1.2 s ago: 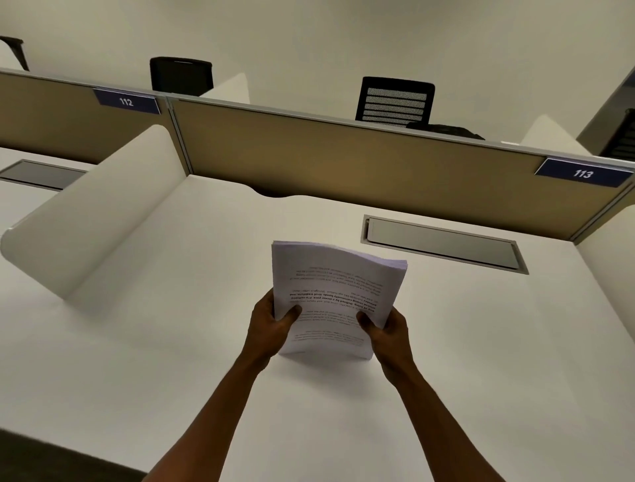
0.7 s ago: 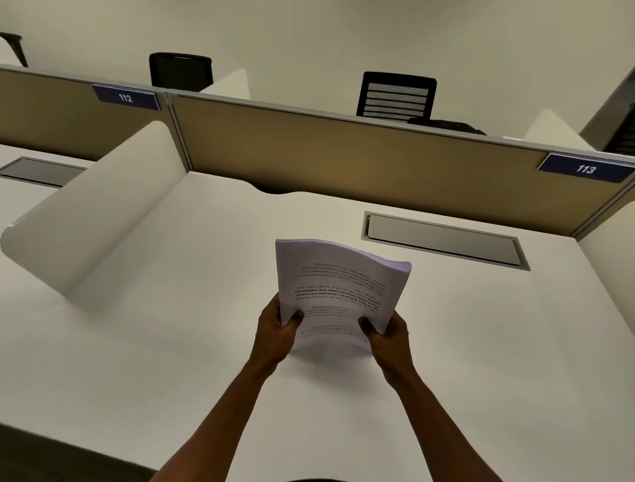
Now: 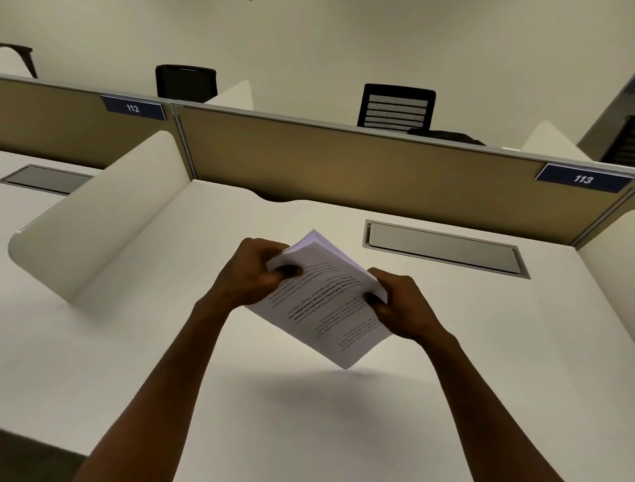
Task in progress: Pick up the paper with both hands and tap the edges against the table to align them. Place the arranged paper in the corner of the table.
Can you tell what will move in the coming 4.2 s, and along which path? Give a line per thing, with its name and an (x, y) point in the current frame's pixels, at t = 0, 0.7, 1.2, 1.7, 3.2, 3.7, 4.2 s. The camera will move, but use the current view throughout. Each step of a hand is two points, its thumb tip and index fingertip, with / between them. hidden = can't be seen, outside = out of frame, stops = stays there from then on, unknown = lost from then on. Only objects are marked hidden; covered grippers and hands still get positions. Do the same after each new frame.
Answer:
stack of printed white paper: (319, 300) (318, 298) (322, 312) (321, 313) (302, 296) (301, 324) (294, 294)
left hand: (297, 268)/(300, 265) (261, 291)/(261, 287) (263, 317)/(254, 289) (261, 317)/(261, 298) (267, 290)/(270, 289) (275, 309)/(282, 306) (255, 283)/(250, 273)
right hand: (365, 293)/(355, 283) (369, 307)/(373, 294) (371, 320)/(376, 306) (375, 316)/(378, 303) (358, 241)/(383, 201) (324, 289)/(329, 289) (330, 277)/(332, 271)

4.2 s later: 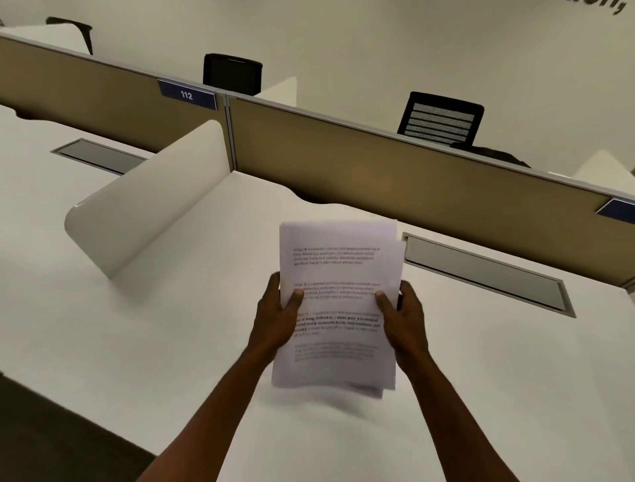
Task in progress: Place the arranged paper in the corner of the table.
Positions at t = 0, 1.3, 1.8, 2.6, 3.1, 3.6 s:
stack of printed white paper: (338, 305) (286, 280) (249, 232) (242, 201) stops
left hand: (301, 288)/(296, 277) (261, 270)/(254, 264) (218, 226)/(220, 212) (225, 189)/(213, 185) (225, 189)/(212, 185) (226, 191)/(210, 179)
right hand: (377, 292)/(380, 286) (316, 275)/(319, 268) (275, 231)/(279, 224) (264, 209)/(260, 209) (265, 209)/(258, 209) (262, 204)/(270, 205)

